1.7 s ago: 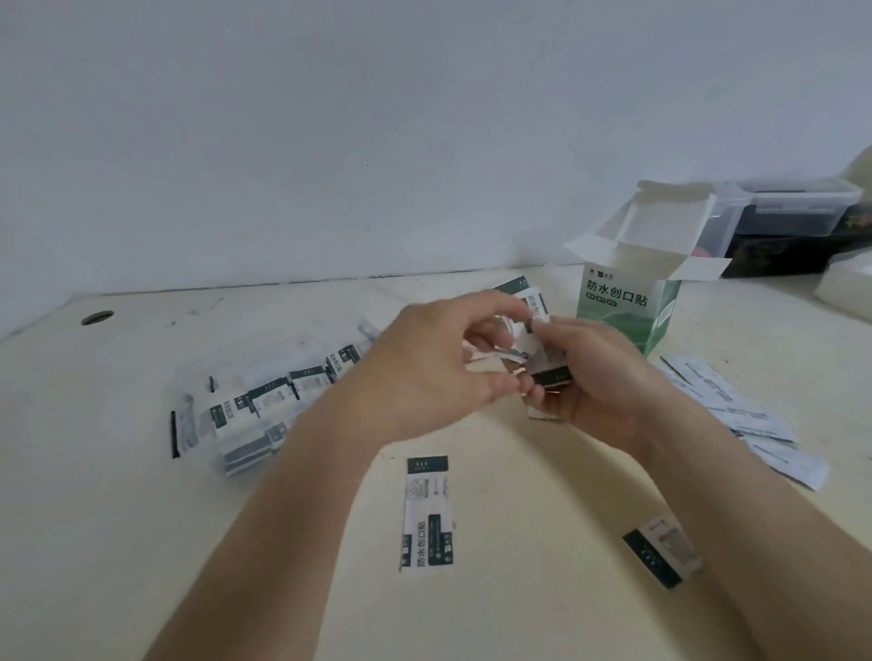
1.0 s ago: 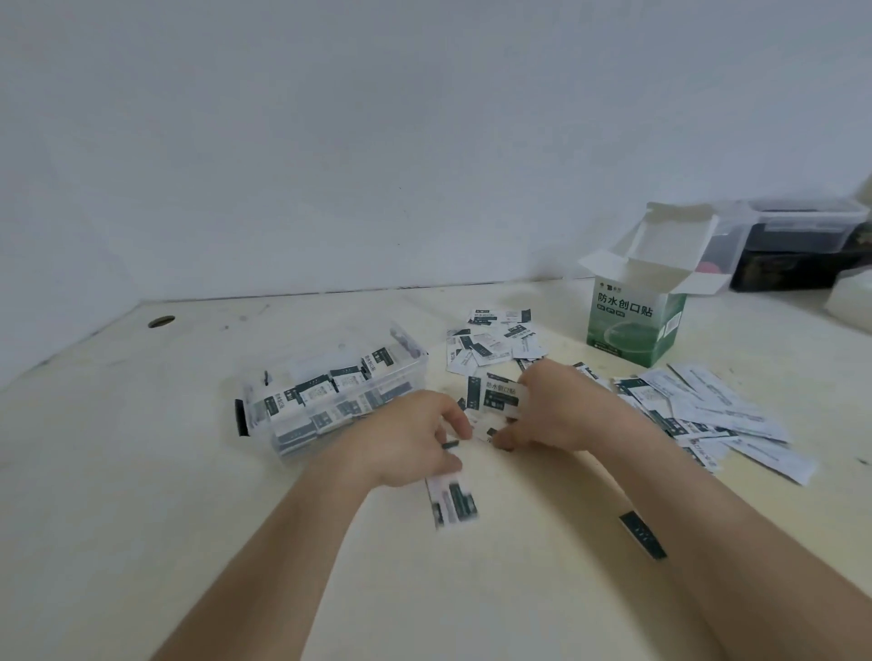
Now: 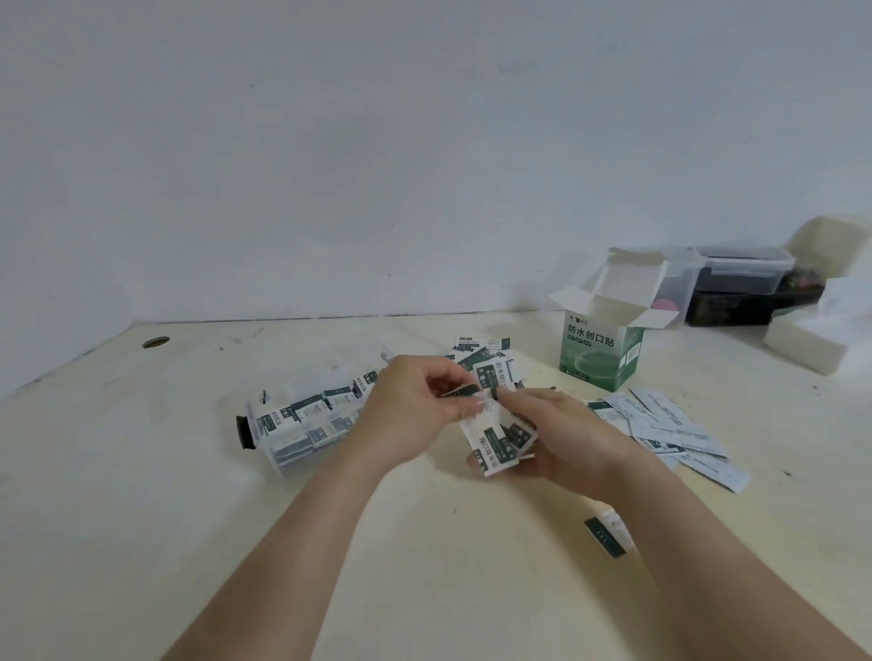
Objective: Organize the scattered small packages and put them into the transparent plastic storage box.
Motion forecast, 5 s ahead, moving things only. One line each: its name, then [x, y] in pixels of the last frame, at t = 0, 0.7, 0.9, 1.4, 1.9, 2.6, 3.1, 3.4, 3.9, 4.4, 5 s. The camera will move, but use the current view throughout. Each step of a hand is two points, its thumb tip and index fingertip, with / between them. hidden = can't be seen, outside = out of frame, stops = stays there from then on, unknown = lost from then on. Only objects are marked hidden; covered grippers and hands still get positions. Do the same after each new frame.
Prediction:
stack of green-and-white bandage packets: [500, 402] [601, 357] [579, 360] [565, 376] [516, 399] [527, 414] [474, 385] [442, 367] [408, 375] [303, 350] [291, 417]
green-and-white bandage packet: hidden [564, 425] [549, 434] [513, 433] [502, 399] hidden hidden hidden hidden hidden hidden
left hand: [482, 405]/[479, 393] [578, 440]/[548, 431] [552, 438]/[521, 433] [511, 431]/[504, 427] [511, 408]/[492, 348] [505, 403]/[527, 375] [462, 358]/[481, 360] [455, 333]/[460, 310] [445, 425]/[441, 305] [324, 378]/[305, 289] [258, 378]/[271, 388]
right hand: [491, 393]/[470, 417] [606, 369]/[592, 386] [577, 370]/[567, 389] [558, 371]/[536, 380] [511, 385]/[489, 415] [516, 404]/[514, 412] [482, 397]/[503, 386] [432, 391]/[462, 392] [396, 367]/[403, 361] [300, 355]/[315, 341] [274, 406]/[295, 406]

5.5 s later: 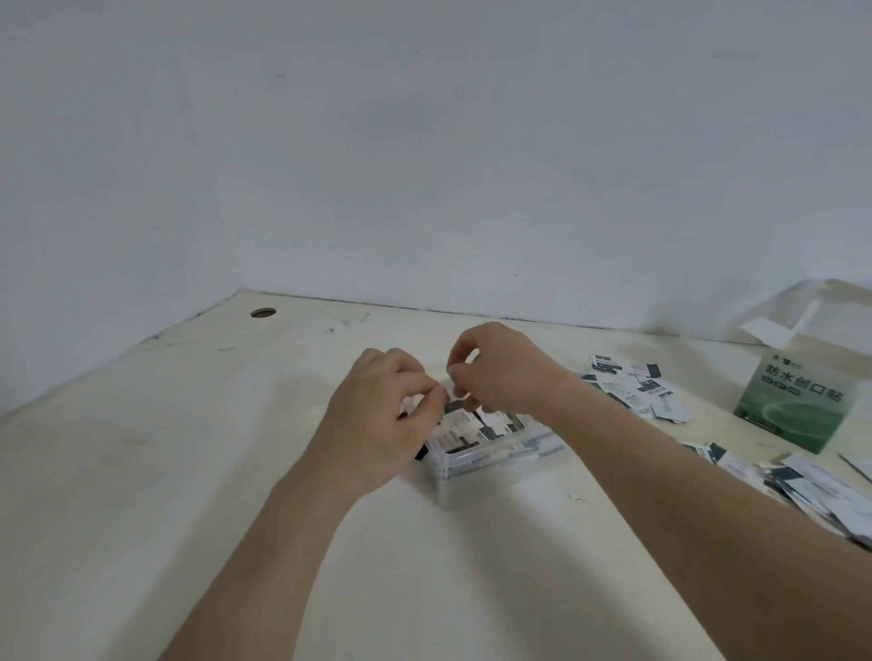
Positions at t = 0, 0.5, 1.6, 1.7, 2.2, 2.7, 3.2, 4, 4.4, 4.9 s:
stack of green-and-white bandage packets: hidden hidden [749, 489] [751, 493] [726, 487] [780, 489] [783, 478] [731, 455] [733, 478] [759, 489]
left hand: [444, 381]/[449, 402] [525, 410]/[480, 475] [741, 501]/[733, 475] [778, 535]/[761, 472] [729, 505]/[706, 472] [726, 463]/[739, 460] [746, 453]/[734, 410] [699, 453]/[699, 385] [727, 466]/[712, 415] [774, 498]/[768, 387]
right hand: [459, 367]/[450, 377] [543, 352]/[532, 374] [731, 447]/[723, 418] [761, 459]/[761, 430] [724, 511]/[692, 430] [825, 469]/[791, 416] [802, 488]/[779, 412] [798, 455]/[801, 421] [767, 457]/[744, 447] [748, 474]/[722, 441]

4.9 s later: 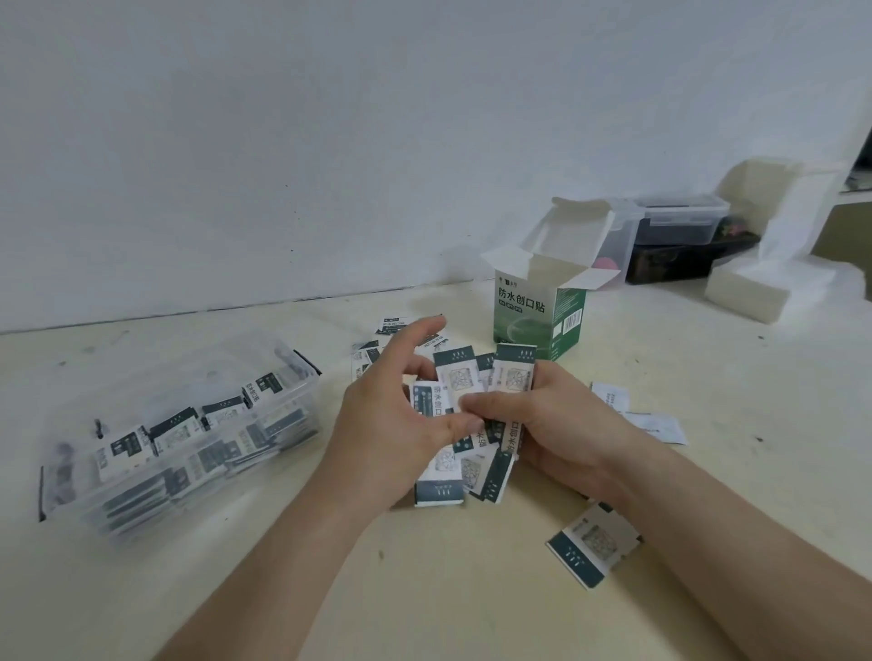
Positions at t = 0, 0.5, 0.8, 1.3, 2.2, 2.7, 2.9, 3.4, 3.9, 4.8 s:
stack of green-and-white bandage packets: [471, 420] [461, 393] [453, 380] [459, 406] [522, 386] [476, 428] [483, 416] [485, 402] [496, 378] [469, 414]
left hand: [485, 424]/[453, 315] [434, 375]/[412, 346] [401, 340]/[384, 302] [438, 344]/[419, 310] [455, 465]/[465, 396] [460, 414]/[467, 348] [471, 413]/[475, 312] [495, 461]/[514, 346] [424, 480]/[414, 414] [464, 445]/[453, 405]
right hand: [465, 407]/[445, 380] [468, 396]/[452, 370] [481, 387]/[468, 369] [451, 382]/[421, 400] [483, 376]/[462, 368] [437, 381]/[412, 432] [432, 398]/[435, 436] [455, 427]/[446, 420] [468, 381]/[447, 379] [454, 447]/[471, 440]

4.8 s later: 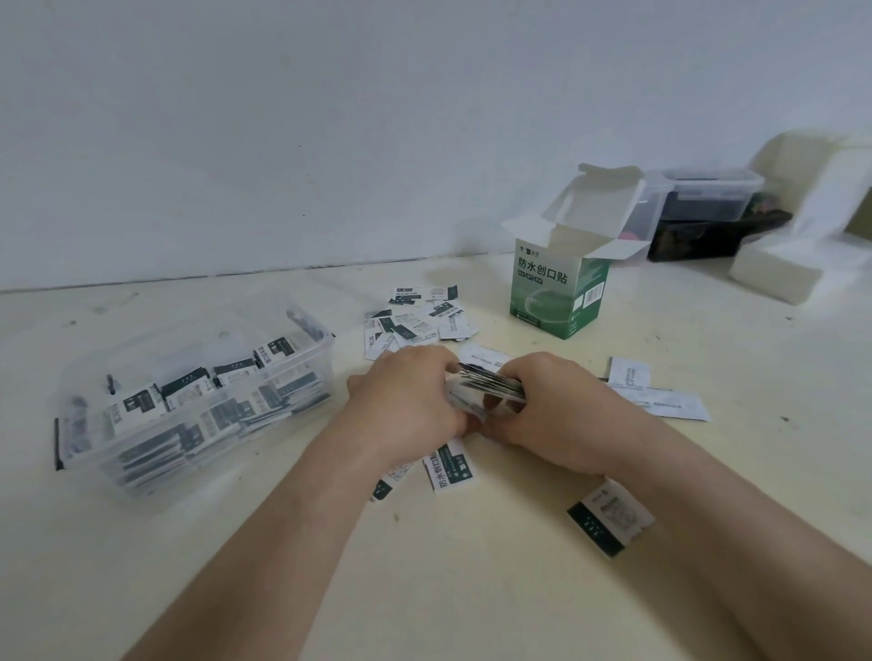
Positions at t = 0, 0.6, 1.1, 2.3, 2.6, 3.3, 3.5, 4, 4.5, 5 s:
stack of green-and-white bandage packets: [488, 384] [520, 356] [525, 358] [491, 369] [482, 367] [455, 334] [381, 301] [110, 305] [119, 374] [133, 403]
left hand: [481, 415]/[470, 375] [538, 391]/[537, 353] [439, 460]/[454, 431] [487, 317]/[472, 335] [457, 309]/[464, 330] [453, 294]/[458, 308] [386, 255]/[389, 260] [176, 273]/[185, 284] [92, 337]/[133, 339] [117, 388]/[140, 418]
right hand: [472, 417]/[489, 411] [489, 313]/[482, 351] [491, 316]/[472, 347] [479, 334]/[463, 367] [466, 339]/[450, 359] [470, 299]/[468, 328] [401, 258]/[394, 303] [157, 332]/[178, 308] [181, 394]/[220, 378] [189, 393]/[211, 379]

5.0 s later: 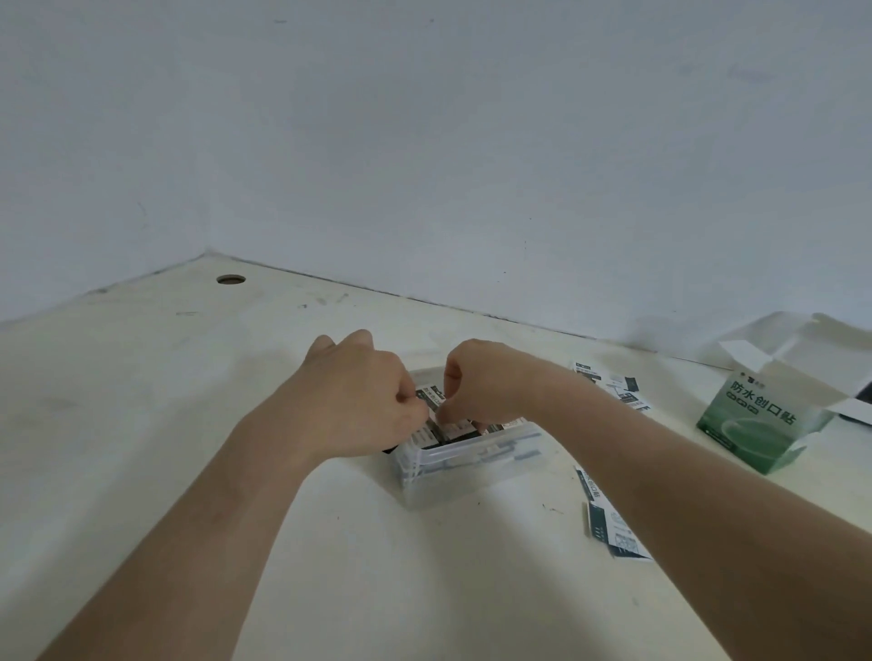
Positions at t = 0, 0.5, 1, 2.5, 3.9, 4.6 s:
stack of green-and-white bandage packets: [435, 413] [438, 411] [522, 421] stops
bunch of green-and-white bandage packets: [610, 387] [610, 387] [610, 387] [672, 444] [693, 402] [722, 444]
left hand: [421, 396]/[417, 422] [431, 386]/[428, 407] [511, 378]/[529, 391] [659, 426]/[675, 382] [717, 389]/[710, 363] [712, 389]/[707, 429]
right hand: [442, 411]/[453, 403] [446, 412]/[464, 403] [559, 356]/[553, 363] [698, 435]/[718, 396] [714, 440]/[706, 427] [724, 420]/[702, 410]

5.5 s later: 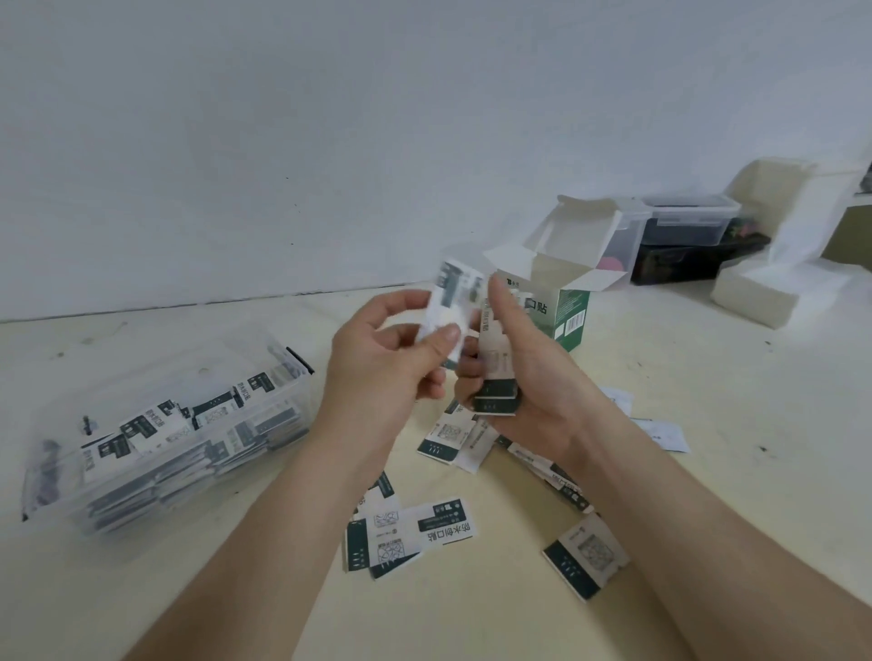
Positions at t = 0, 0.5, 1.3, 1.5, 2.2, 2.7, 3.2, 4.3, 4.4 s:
bunch of green-and-white bandage packets: [496, 352] [527, 352] [502, 399] [490, 398] [484, 362] [491, 330] [496, 373] [443, 365] [434, 366]
green-and-white bandage packet: [456, 438] [471, 407] hidden hidden [453, 412] [431, 353] hidden hidden hidden
left hand: [456, 331]/[438, 298] [458, 405]/[450, 386] [540, 473]/[512, 305] [507, 447]/[503, 308] [442, 424]/[460, 393] [439, 372]/[445, 330] [509, 427]/[496, 291] [428, 348]/[438, 325] [414, 348]/[431, 324]
right hand: [468, 285]/[435, 321] [494, 315]/[487, 316] [456, 350]/[443, 344] [448, 383]/[444, 375] [486, 381]/[466, 371] [452, 334]/[458, 337] [464, 339]/[456, 345] [426, 367]/[465, 360] [415, 393]/[454, 360]

